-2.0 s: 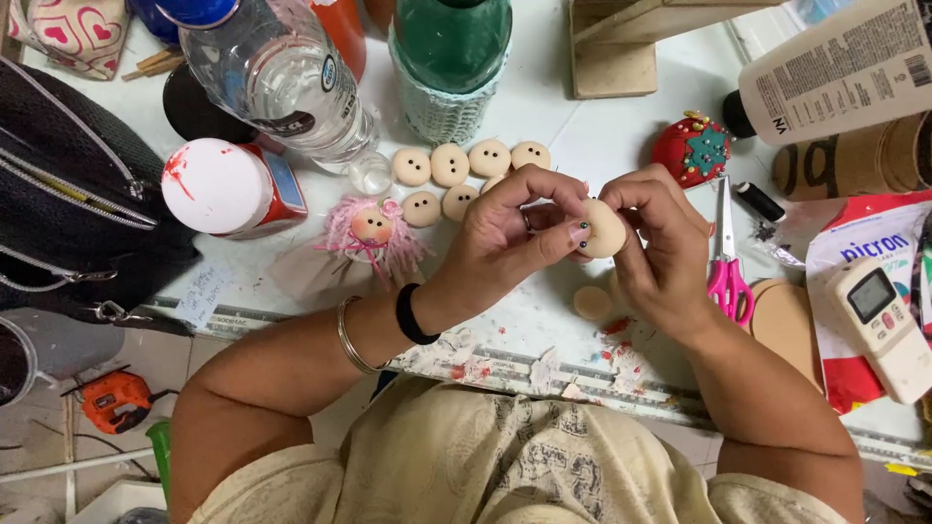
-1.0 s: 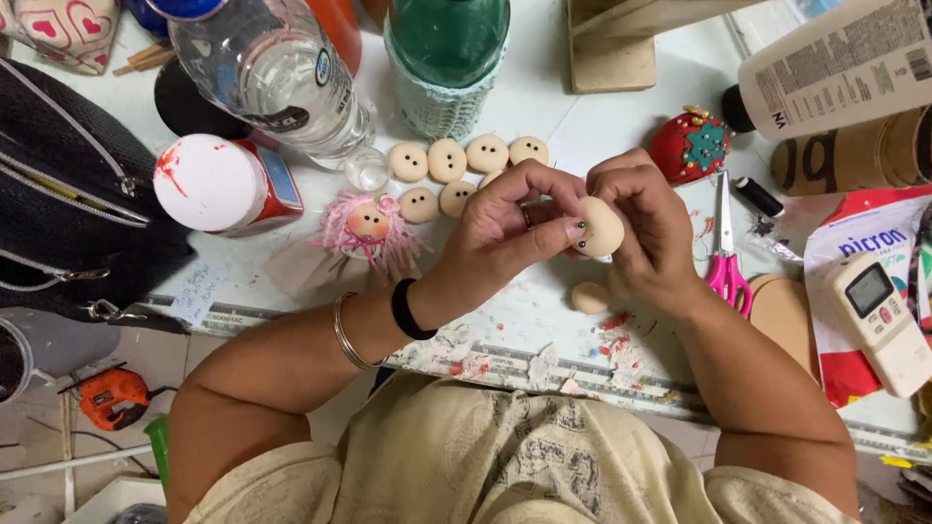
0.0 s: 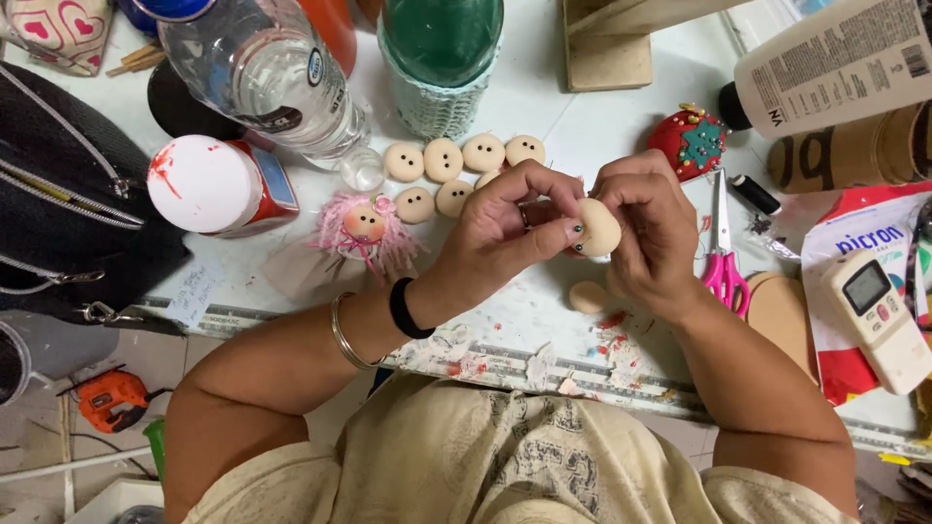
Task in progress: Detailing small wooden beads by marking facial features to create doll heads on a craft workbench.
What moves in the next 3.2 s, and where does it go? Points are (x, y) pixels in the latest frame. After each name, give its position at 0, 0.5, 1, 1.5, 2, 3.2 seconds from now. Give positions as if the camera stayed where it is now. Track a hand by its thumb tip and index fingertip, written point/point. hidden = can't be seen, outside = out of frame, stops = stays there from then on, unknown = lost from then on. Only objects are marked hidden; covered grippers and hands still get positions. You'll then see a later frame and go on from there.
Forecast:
beige round doll head: (597, 229) (595, 223) (589, 202) (580, 207) (573, 215) (574, 203)
left hand: (570, 229)/(569, 218) (581, 226)/(592, 202) (571, 217)/(564, 197) (575, 222)/(560, 200) (566, 220)/(552, 199) (568, 215)/(540, 199)
right hand: (596, 199)/(604, 210) (602, 201)/(604, 201) (642, 219)/(617, 186) (584, 228)/(594, 222) (662, 248)/(668, 248) (618, 227)/(627, 189)

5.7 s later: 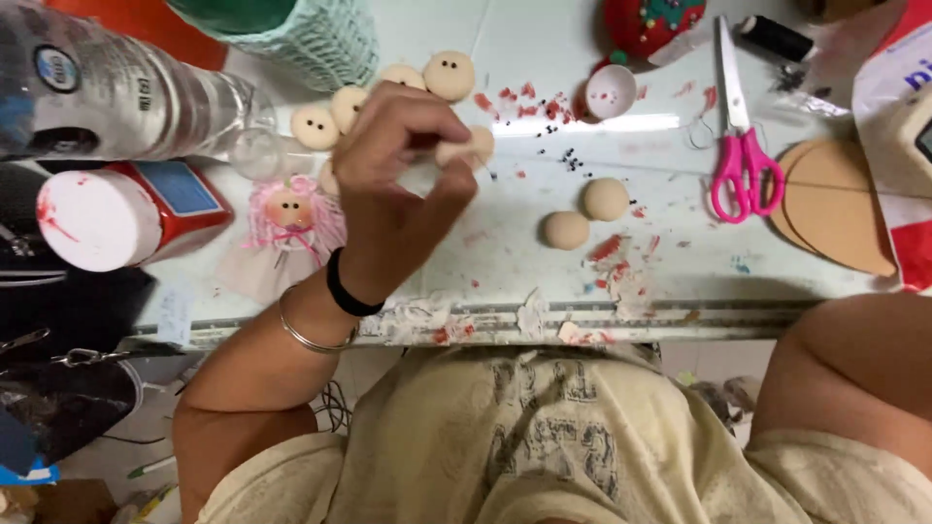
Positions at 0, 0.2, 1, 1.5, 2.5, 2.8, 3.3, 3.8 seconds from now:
beige round doll head: (466, 148) (452, 159) (445, 181) (441, 194) (448, 202) (445, 201) (449, 204) (445, 195)
needle with black thread: hidden (639, 178) (518, 177) (493, 131) (501, 138) stops
left hand: (466, 149)/(467, 145) (466, 155)/(481, 170) (486, 137)/(493, 134) (478, 138)/(506, 126) (473, 137)/(493, 139) (466, 134)/(489, 138) (471, 138)/(493, 137) (486, 161)/(488, 156)

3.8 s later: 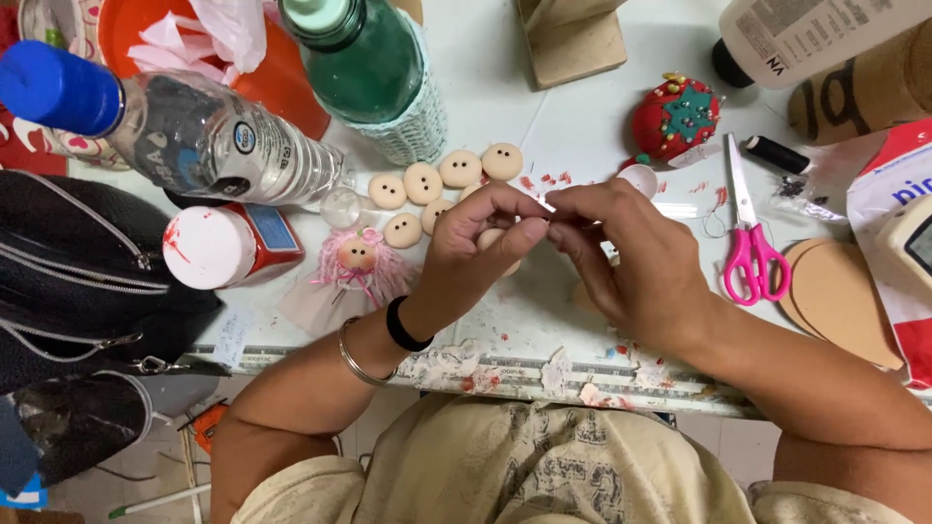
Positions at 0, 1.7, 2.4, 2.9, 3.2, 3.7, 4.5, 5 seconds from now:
beige round doll head: (498, 249) (540, 210) (530, 211) (531, 209) (531, 211) (529, 212) (535, 209) (541, 213)
needle with black thread: (548, 208) (572, 210) (558, 213) (556, 210) (556, 211) (549, 212) hidden hidden
left hand: (535, 225)/(536, 221) (539, 226)/(533, 192) (535, 227)/(529, 193) (535, 229)/(529, 193) (532, 229)/(528, 194) (531, 229)/(528, 195) (518, 222)/(515, 228) (522, 226)/(517, 235)
right hand: (555, 229)/(557, 208) (799, 162)/(775, 185) (588, 201)/(574, 196) (584, 203)/(575, 196) (587, 203)/(579, 196) (579, 209)/(568, 198) (541, 242)/(548, 230) (548, 241)/(566, 217)

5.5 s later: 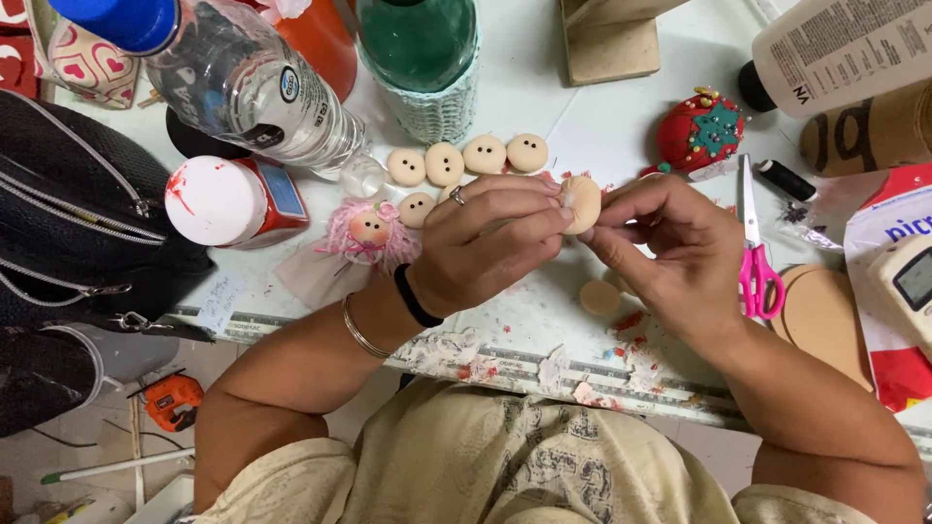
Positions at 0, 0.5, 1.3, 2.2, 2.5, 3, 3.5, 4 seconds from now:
beige round doll head: (581, 205) (581, 202) (573, 198) (586, 201) (579, 195) (574, 197) (588, 225) (592, 232)
needle with black thread: hidden (584, 225) (588, 231) (584, 223) (581, 229) (577, 240) (572, 251) (575, 268)
left hand: (565, 216)/(565, 223) (573, 223)/(564, 194) (569, 219)/(561, 189) (578, 223)/(575, 183) (575, 217)/(580, 175) (566, 213)/(576, 179) (572, 233)/(590, 204) (575, 235)/(595, 211)
right hand: (589, 230)/(602, 215) (592, 237)/(617, 218) (615, 245)/(618, 242) (597, 218)/(598, 217) (605, 216)/(592, 209) (642, 202)/(637, 178) (609, 198)/(598, 198) (787, 67)/(792, 83)

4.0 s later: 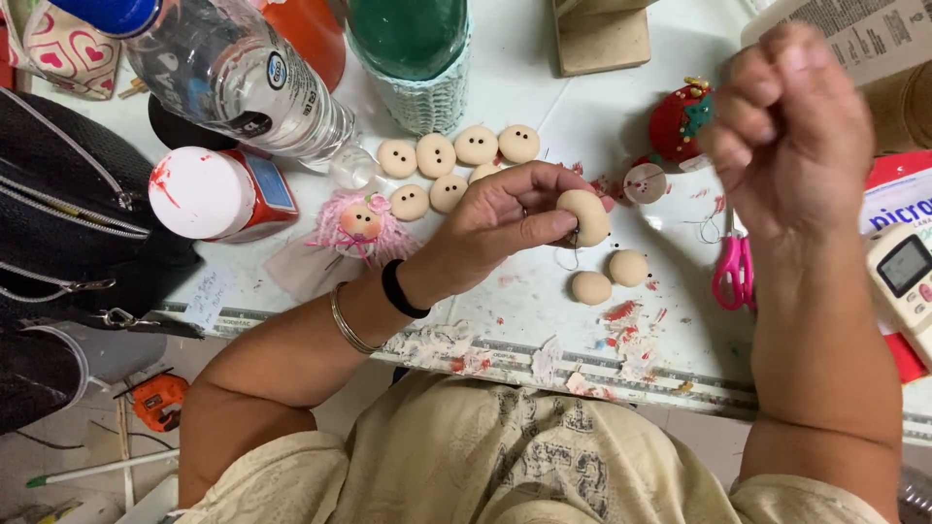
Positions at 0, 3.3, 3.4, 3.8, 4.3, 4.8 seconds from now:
beige round doll head: (584, 218) (568, 192) (568, 184) (565, 183) stops
needle with black thread: (566, 256) hidden (600, 171) (602, 178) (605, 186) (605, 153)
left hand: (567, 222)/(587, 197) (550, 189)/(562, 157) (553, 190)/(558, 159) (556, 204)/(562, 169) (555, 193)/(548, 167) (554, 190)/(550, 163)

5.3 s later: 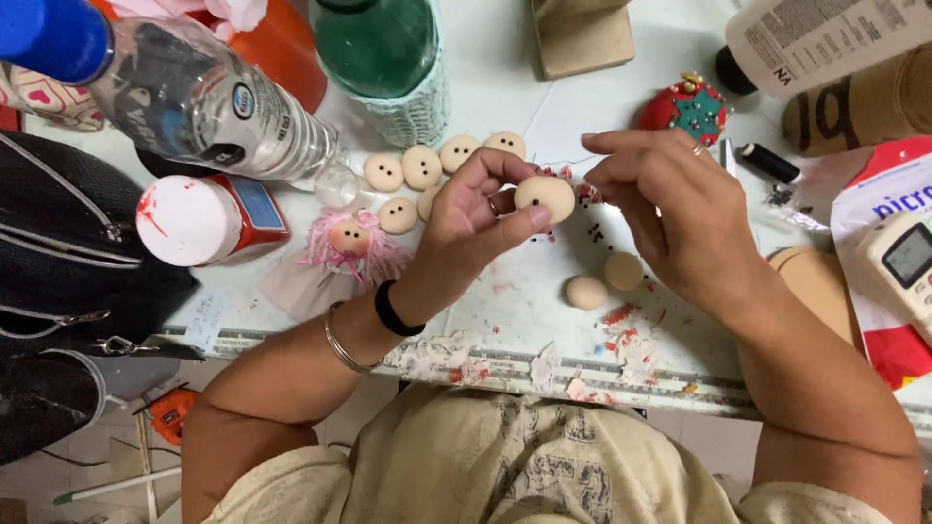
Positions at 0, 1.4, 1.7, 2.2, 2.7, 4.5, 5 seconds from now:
beige round doll head: (545, 199) (544, 199) (544, 199) (544, 199) (545, 202) (520, 184) (528, 182)
needle with black thread: (568, 164) hidden hidden (545, 171) (543, 172) hidden (541, 191)
left hand: (542, 214)/(533, 182) (543, 210)/(526, 179) (543, 208)/(525, 176) (541, 209)/(523, 177) (546, 212)/(528, 182) (515, 190)/(512, 163) (529, 203)/(538, 161)
right hand: (605, 177)/(598, 178) (566, 181)/(562, 185) (567, 187)/(567, 186) (565, 178)/(566, 186) (566, 190)/(575, 190) unknown

